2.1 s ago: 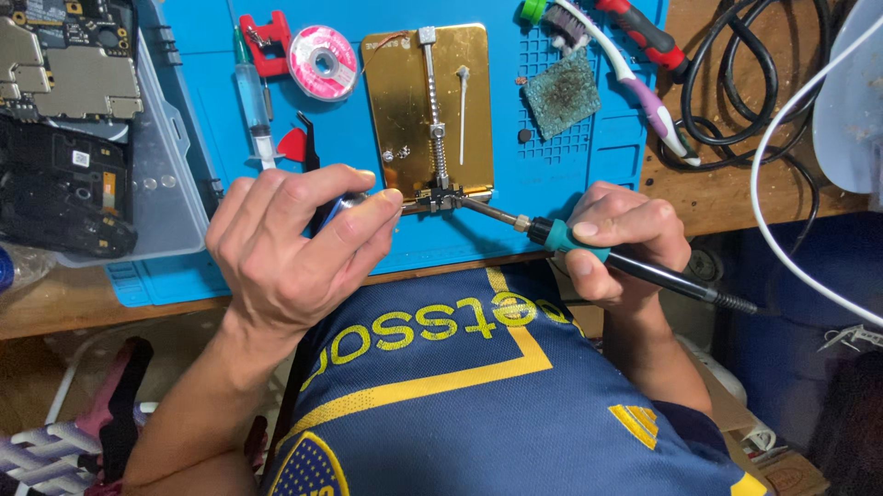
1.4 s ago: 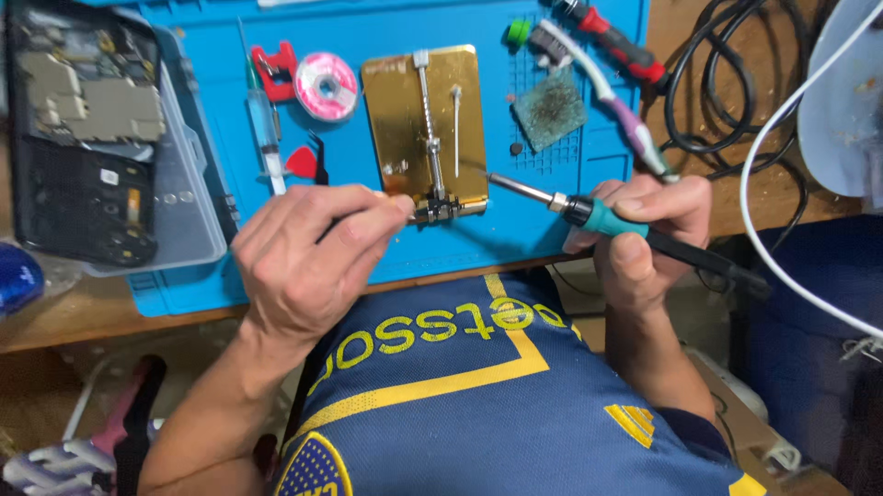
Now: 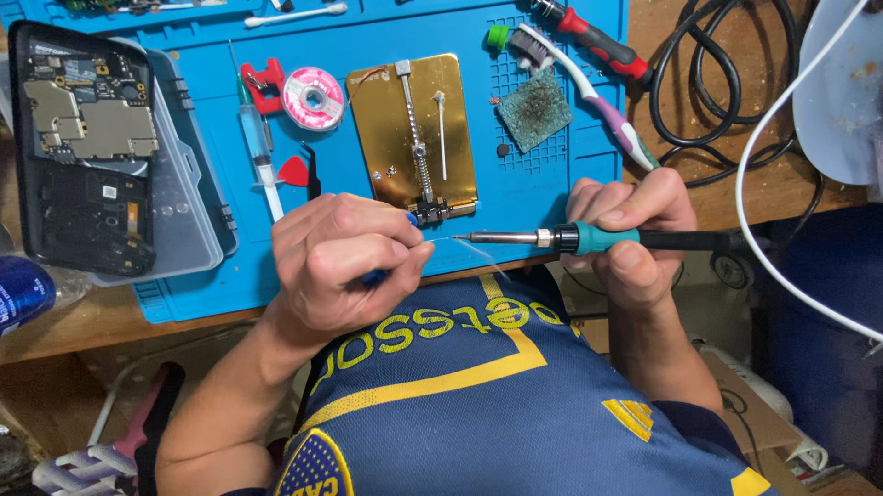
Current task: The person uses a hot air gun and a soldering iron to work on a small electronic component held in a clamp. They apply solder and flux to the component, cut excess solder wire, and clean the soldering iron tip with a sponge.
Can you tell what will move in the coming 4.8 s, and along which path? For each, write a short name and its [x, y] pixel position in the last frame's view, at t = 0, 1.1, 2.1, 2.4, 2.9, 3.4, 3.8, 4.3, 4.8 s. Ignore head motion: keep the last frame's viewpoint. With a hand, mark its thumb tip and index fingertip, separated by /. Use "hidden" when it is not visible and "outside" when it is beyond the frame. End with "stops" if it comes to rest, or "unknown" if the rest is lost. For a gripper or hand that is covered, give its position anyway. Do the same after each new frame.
soldering iron with teal grip: [596, 238] [592, 239] [601, 224] [582, 252] [525, 274] [516, 273] [514, 274] [512, 277] [549, 259]
blue solder wire spool: [381, 256] [410, 220] [351, 235] [321, 249] hidden hidden hidden hidden [312, 230]
left hand: [434, 245]/[403, 263] [441, 244]/[405, 255] [386, 261]/[355, 276] [359, 261]/[347, 281] [348, 251]/[353, 263] [351, 242]/[355, 254] [350, 241]/[354, 252] stops
right hand: [615, 246]/[615, 225] [610, 248]/[611, 224] [622, 228]/[618, 209] [593, 261]/[611, 241] [526, 293]/[545, 268] [522, 288]/[539, 276] [516, 285]/[534, 273] [516, 291]/[536, 280] [563, 269]/[583, 251]

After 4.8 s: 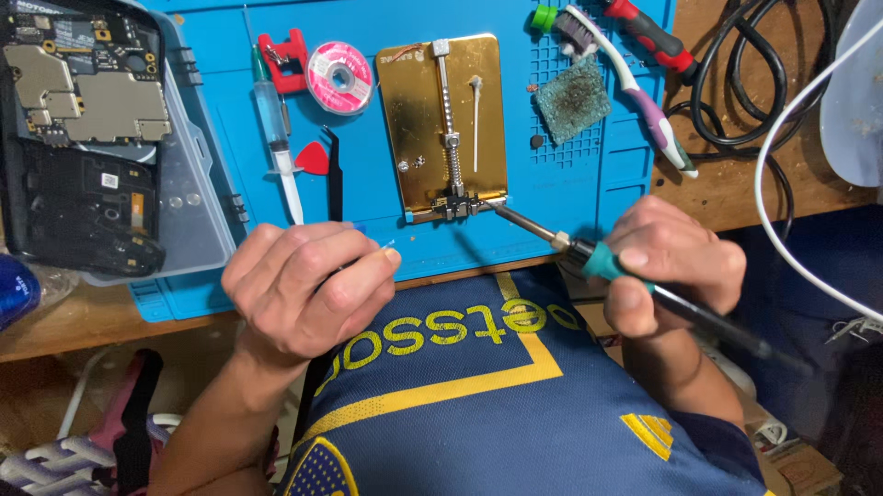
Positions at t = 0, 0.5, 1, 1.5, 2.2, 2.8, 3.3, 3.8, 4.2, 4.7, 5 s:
soldering iron with teal grip: [606, 265] [657, 220] [667, 217] [664, 215] [673, 205] [612, 178] [601, 173] [594, 172] [640, 234] [580, 275] [570, 273]
blue solder wire spool: [356, 230] [336, 166] [314, 93] [289, 9] [287, 47] stops
pink desoldering wick spool: [339, 79] [339, 79] [339, 79] [352, 114] [371, 169] [414, 268] [415, 269] hidden hidden hidden hidden
left hand: [381, 240]/[389, 253] [342, 148]/[375, 171] outside/[389, 10] [373, 102]/[366, 105] [404, 129]/[407, 132] [492, 268]/[475, 275] [504, 267]/[479, 270] [520, 270]/[510, 259] [432, 228]/[436, 238] [436, 220]/[440, 236] [432, 216]/[439, 233]
right hand: [624, 277]/[643, 258] [690, 262]/[677, 229] [690, 278]/[672, 250] [687, 273]/[666, 244] [687, 263]/[670, 235] [539, 245]/[613, 237] [549, 243]/[614, 223] [559, 246]/[615, 204] [652, 279]/[669, 236] [584, 293]/[597, 277] [575, 289]/[588, 276]

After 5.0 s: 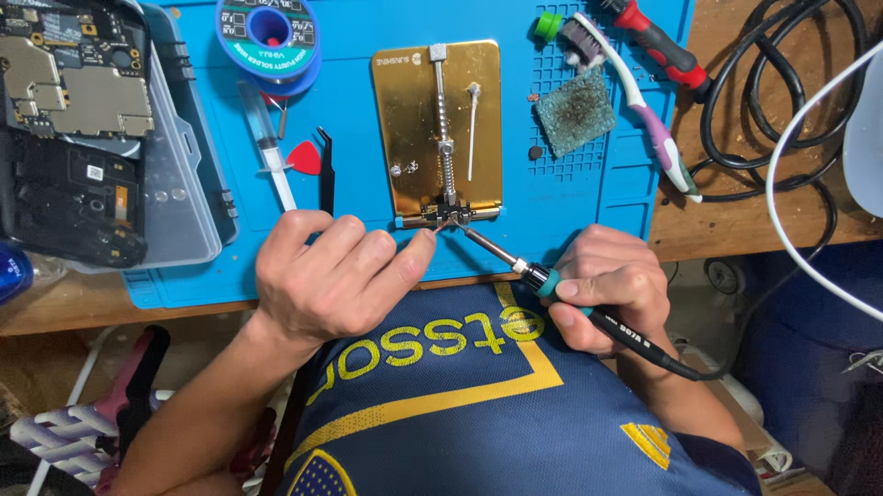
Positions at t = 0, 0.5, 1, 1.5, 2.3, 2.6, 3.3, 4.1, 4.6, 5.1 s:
right hand: [558, 304]/[573, 291] [552, 302]/[567, 289] [551, 299]/[566, 286] [548, 297]/[561, 287] [548, 299]/[559, 288] [575, 303]/[593, 286] [556, 300]/[569, 288] stops

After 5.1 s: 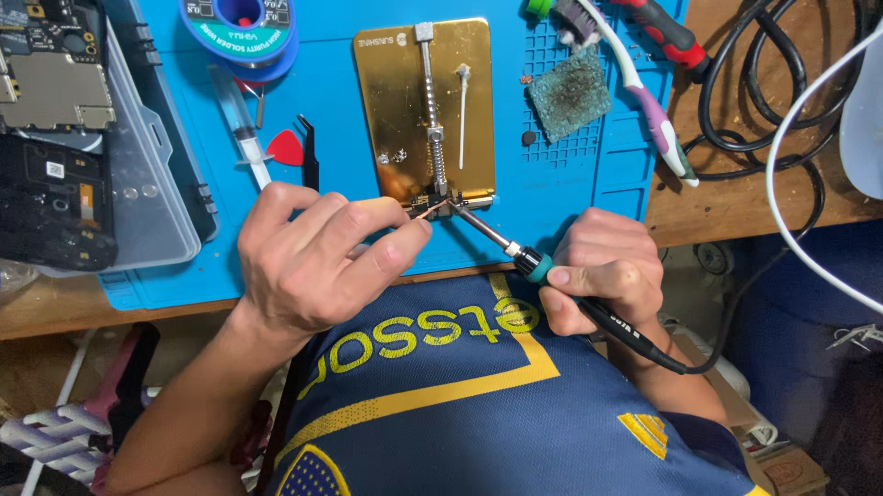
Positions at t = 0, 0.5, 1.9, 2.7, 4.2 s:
soldering iron with teal grip: [545, 270] [542, 272] [542, 274] [598, 264] [593, 262]
left hand: [397, 207]/[420, 224] [406, 214]/[424, 233] [403, 220]/[424, 246] [410, 210]/[414, 215] [324, 290]/[333, 284]
right hand: [546, 287]/[561, 277] [545, 290]/[559, 279] [545, 290]/[560, 282] [605, 288]/[620, 267] [507, 267]/[495, 291]

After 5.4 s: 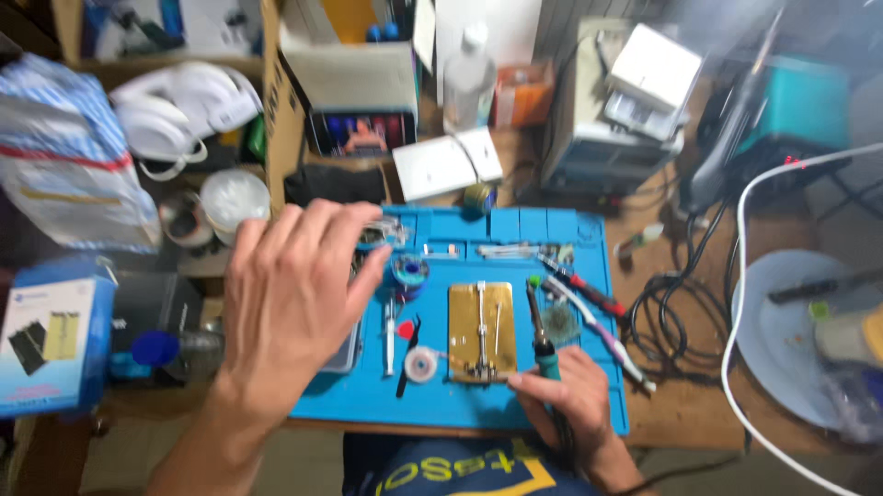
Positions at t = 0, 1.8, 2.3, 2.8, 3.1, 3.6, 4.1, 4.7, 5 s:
soldering iron with teal grip: [548, 365] [551, 375] [551, 377] [611, 345] [569, 330] [582, 297] [587, 304] [577, 314] [581, 320]
pink desoldering wick spool: [421, 364] [421, 364] [421, 364] [421, 364] [421, 364] [423, 363] [425, 363] [403, 341] [449, 357]
blue-handled scissors: [382, 33] [392, 44] [381, 52] [509, 297] [504, 361] [539, 316] [524, 325] stops
left hand: [390, 247]/[374, 219] [387, 36]/[356, 7] [360, 49]/[344, 78] [483, 365]/[490, 371] [503, 384]/[474, 408] [498, 356]/[501, 324] [430, 365]/[434, 342] [424, 327]/[428, 309] [458, 307]/[454, 303]
right hand: [523, 386]/[512, 379] [524, 395]/[518, 391] [537, 395]/[517, 392] [564, 377]/[588, 373] [541, 386]/[560, 370] [529, 350]/[575, 331] [531, 355]/[572, 329] [530, 363]/[559, 337] [533, 365]/[560, 343]

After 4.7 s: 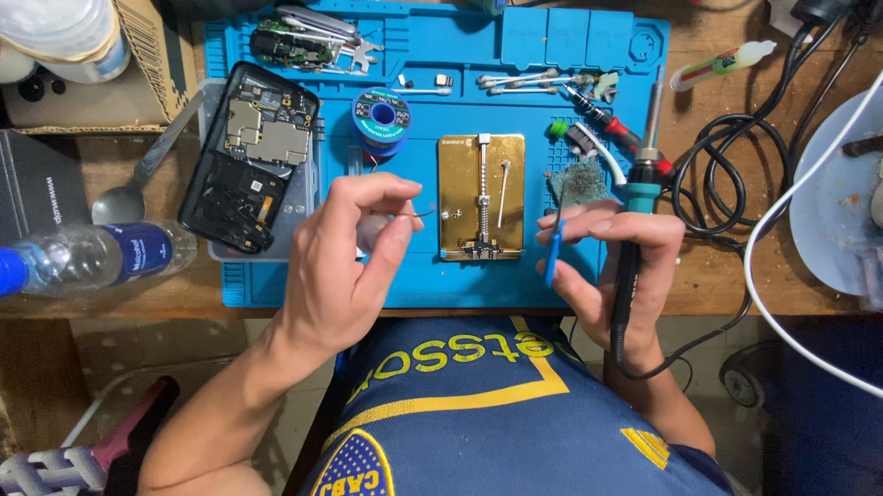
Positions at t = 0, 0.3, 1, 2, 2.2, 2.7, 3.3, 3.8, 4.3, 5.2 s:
soldering iron with teal grip: [640, 200] [639, 204] [613, 219] [602, 219] [601, 219] [638, 189] [649, 151] [567, 224] [563, 210] [572, 299]
pink desoldering wick spool: [373, 231] [441, 257] [459, 296] [457, 295] [458, 294] [414, 267] [410, 288] hidden hidden hidden
blue-handled scissors: [557, 231] [548, 231] [536, 276] [532, 278] [532, 277] [550, 187] [551, 142] stops
left hand: [401, 222]/[407, 191] [456, 196]/[449, 185] [485, 256]/[466, 235] [487, 253]/[468, 236] [487, 250]/[471, 232] [461, 246]/[449, 238] [457, 262]/[454, 262] [490, 269]/[484, 266] [475, 265]/[483, 256] [465, 233]/[467, 247]
right hand: [557, 268]/[606, 233] [556, 264]/[601, 239] [557, 304]/[585, 264] [550, 305]/[581, 270] [552, 305]/[580, 273] [568, 212]/[593, 188] [568, 177]/[601, 153] [509, 270]/[542, 252] [507, 267]/[546, 243] [562, 309]/[586, 291]

